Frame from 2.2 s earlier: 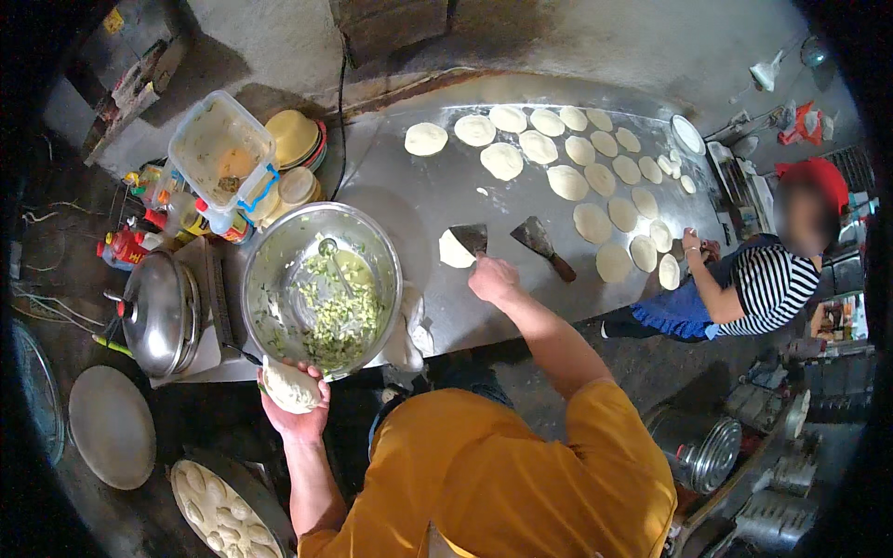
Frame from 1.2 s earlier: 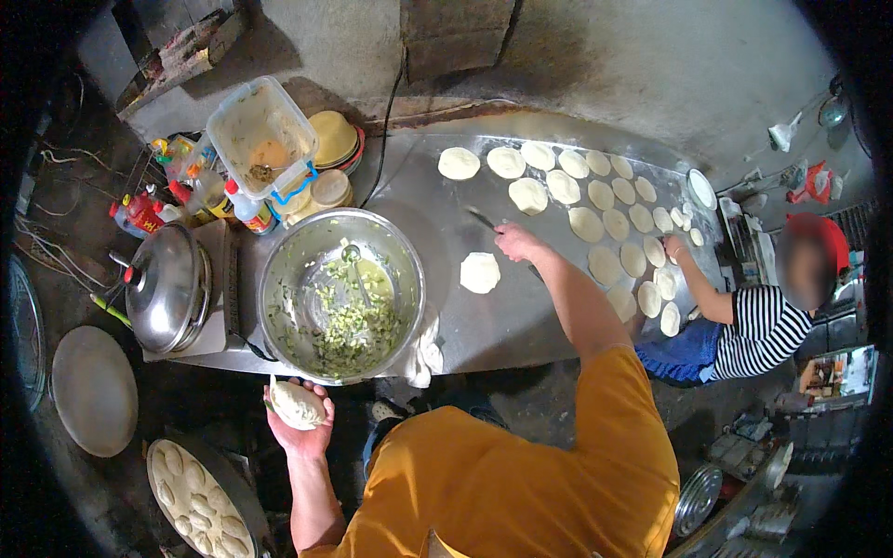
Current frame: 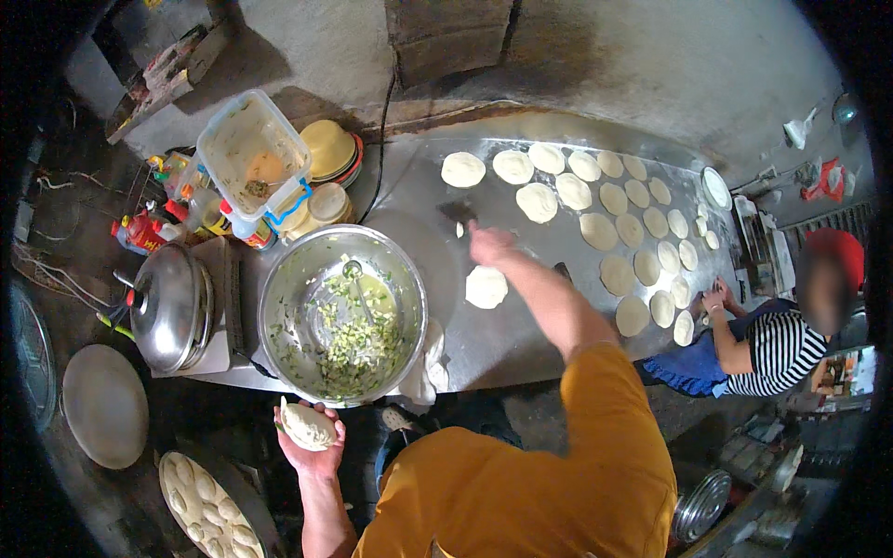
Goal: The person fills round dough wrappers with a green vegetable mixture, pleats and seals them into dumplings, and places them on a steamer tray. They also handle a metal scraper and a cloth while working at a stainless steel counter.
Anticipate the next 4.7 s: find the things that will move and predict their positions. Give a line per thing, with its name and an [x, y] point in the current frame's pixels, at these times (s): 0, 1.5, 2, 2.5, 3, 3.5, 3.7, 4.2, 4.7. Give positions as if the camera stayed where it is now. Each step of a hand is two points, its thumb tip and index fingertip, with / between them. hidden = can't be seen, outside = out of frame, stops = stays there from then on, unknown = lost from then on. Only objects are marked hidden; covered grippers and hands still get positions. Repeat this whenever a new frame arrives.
pleated dumpling: [307, 425] [297, 430] [321, 442] [368, 380] [335, 459] [296, 527] [290, 529] [268, 517] [260, 517]
metal scraper with orange wooden handle: [462, 216] [467, 239] [467, 247] stops
small scrap of dough: [459, 230] [468, 215] [453, 211] [453, 208] hidden hidden hidden hidden hidden
left hand: [278, 410]/[301, 403] [265, 415]/[289, 406] [286, 427]/[310, 413] [326, 375]/[359, 354] [306, 439]/[329, 420] [278, 512]/[286, 507] [271, 517]/[277, 508] [252, 523]/[252, 507] [246, 532]/[244, 508]
right hand: [480, 240]/[479, 230] [467, 246]/[462, 258] [464, 221]/[465, 221] [461, 199]/[458, 203] [334, 466]/[329, 462] [316, 550]/[303, 546] [297, 546]/[284, 544] [276, 522]/[265, 514] [265, 523]/[258, 515]

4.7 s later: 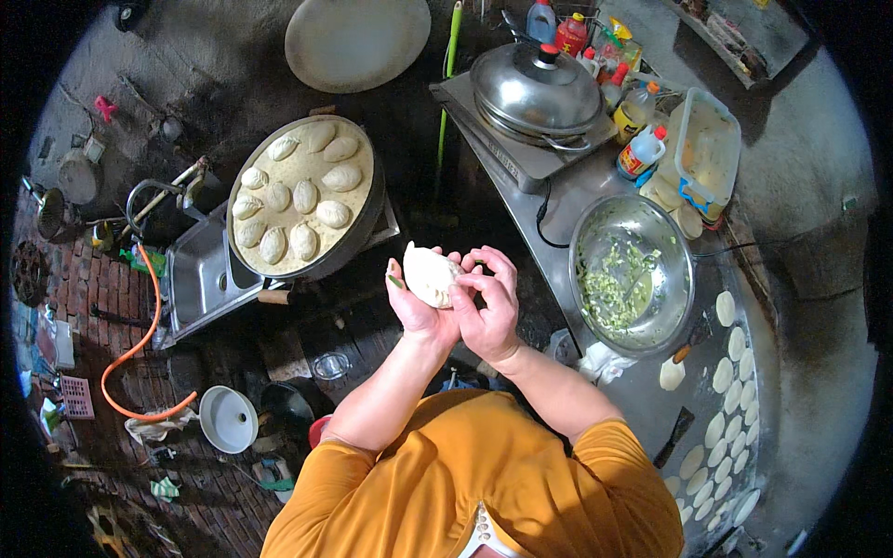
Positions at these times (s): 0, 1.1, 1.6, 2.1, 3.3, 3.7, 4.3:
pleated dumpling: [431, 275] [367, 265] [321, 220] [289, 163] stops
left hand: [387, 260]/[435, 251] [336, 260]/[383, 244] [282, 248]/[316, 231] [225, 300]/[240, 288] [213, 274]/[228, 263] [317, 213]/[325, 206] [390, 325]/[388, 311]
right hand: [451, 290]/[465, 279] [382, 277]/[401, 226] [318, 233]/[326, 210] [299, 174]/[305, 151] [316, 159]/[326, 157] [380, 181]/[394, 173] [494, 270]/[498, 264]

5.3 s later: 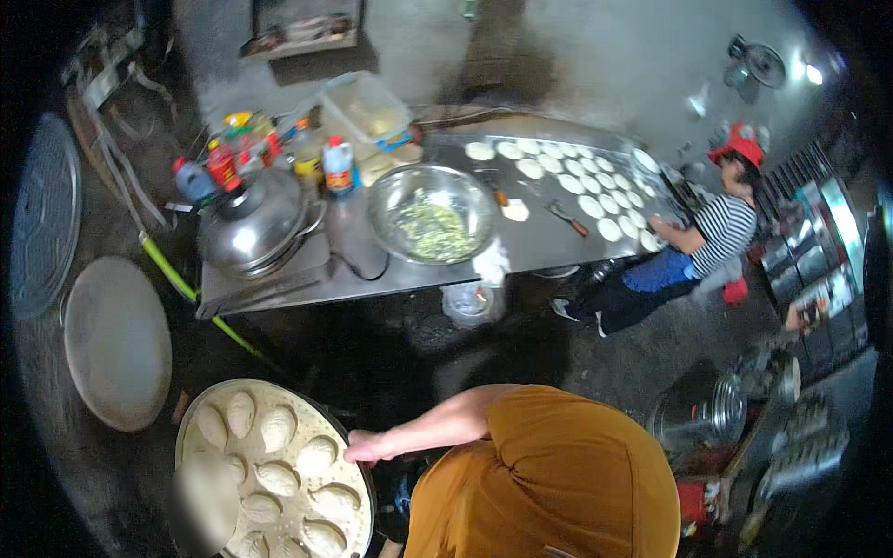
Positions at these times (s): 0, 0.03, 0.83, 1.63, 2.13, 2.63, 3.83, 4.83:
pleated dumpling: [234, 467] [234, 467] [629, 242] [720, 297] [682, 314] [677, 330] [657, 335] [634, 342]
steamer tray of dumplings: [274, 481] [262, 474] [594, 289] [688, 314] [661, 322] [660, 332] [640, 336] [621, 341]
left hand: [327, 507]/[329, 501] [323, 505]/[325, 499] [509, 403]/[490, 382] [611, 297]/[610, 301] [615, 314]/[618, 315] [632, 319]/[636, 324] [617, 324]/[615, 329] [605, 326]/[609, 331]
right hand: [342, 456]/[343, 458] [344, 459]/[341, 461] [624, 393]/[615, 383] [627, 391]/[625, 389] [608, 389]/[611, 390] [594, 376]/[599, 379] [578, 377]/[580, 381] [573, 381]/[578, 382]

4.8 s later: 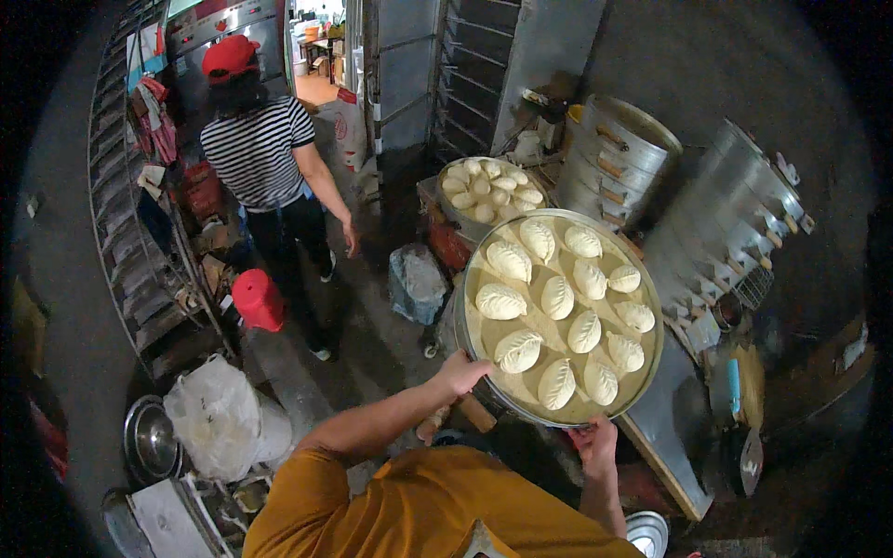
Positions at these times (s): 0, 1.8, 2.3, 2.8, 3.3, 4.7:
pleated dumpling: [589, 279] [700, 303] [700, 303] [700, 303] hidden hidden
steamer tray of dumplings: [562, 317] [647, 358] [647, 358] [647, 358] [647, 358] hidden
empty perforated steamer tray: [631, 134] [631, 134] [765, 203] [786, 175] hidden hidden
left hand: [494, 363]/[488, 357] [355, 470]/[364, 457] [259, 516]/[255, 507] [246, 541]/[240, 523] unknown
right hand: [593, 412]/[584, 405] [727, 435]/[708, 437] [768, 238]/[751, 242] [791, 229]/[771, 234] unknown

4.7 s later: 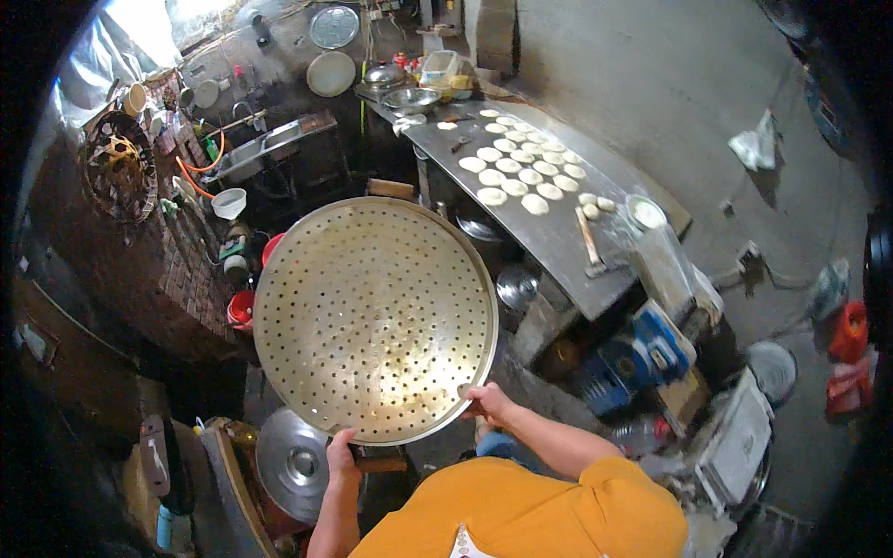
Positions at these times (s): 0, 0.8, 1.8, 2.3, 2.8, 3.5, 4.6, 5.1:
empty perforated steamer tray: [375, 321] [319, 171] [307, 110] [303, 112] stops
left hand: [350, 429]/[355, 425] [309, 249]/[313, 254] [277, 200]/[281, 205] [263, 220]/[269, 223] [287, 196]/[289, 198] [347, 241]/[351, 240] [379, 317]/[382, 329] [320, 381]/[333, 387]
right hand: [466, 393]/[460, 395] [378, 212]/[376, 221] [330, 128]/[330, 132] [318, 131]/[318, 135] [309, 136]/[314, 139] [322, 168]/[325, 173] [185, 340]/[185, 349] [137, 406]/[138, 406]

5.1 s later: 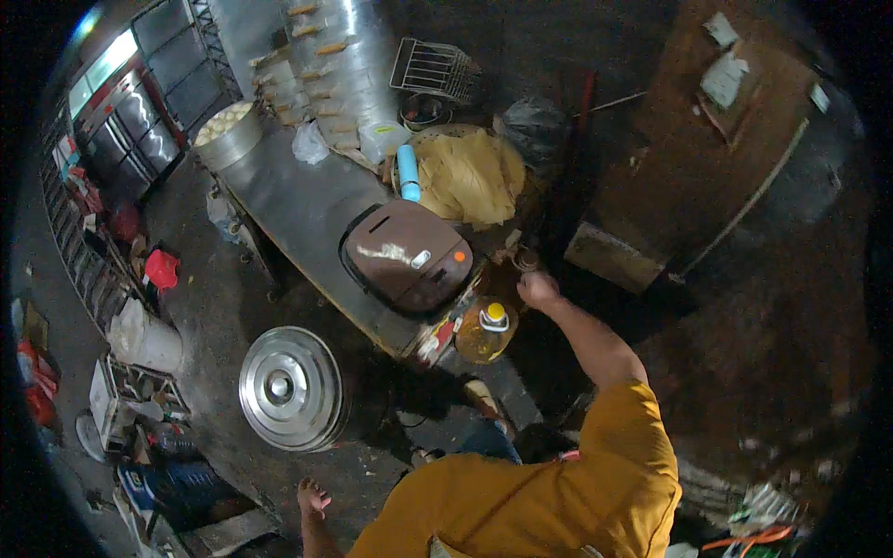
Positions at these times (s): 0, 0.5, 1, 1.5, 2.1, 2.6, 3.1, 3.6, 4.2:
yellow steamer liner cloth: [470, 174] [470, 183] [481, 114] [279, 457] outside outside hidden hidden hidden
left hand: [312, 482]/[311, 479] [373, 529]/[371, 533] [380, 529]/[368, 532] outside outside outside unknown
right hand: [518, 288]/[526, 288] [500, 179]/[504, 179] [483, 42]/[486, 47] [220, 497]/[210, 490] outside unknown

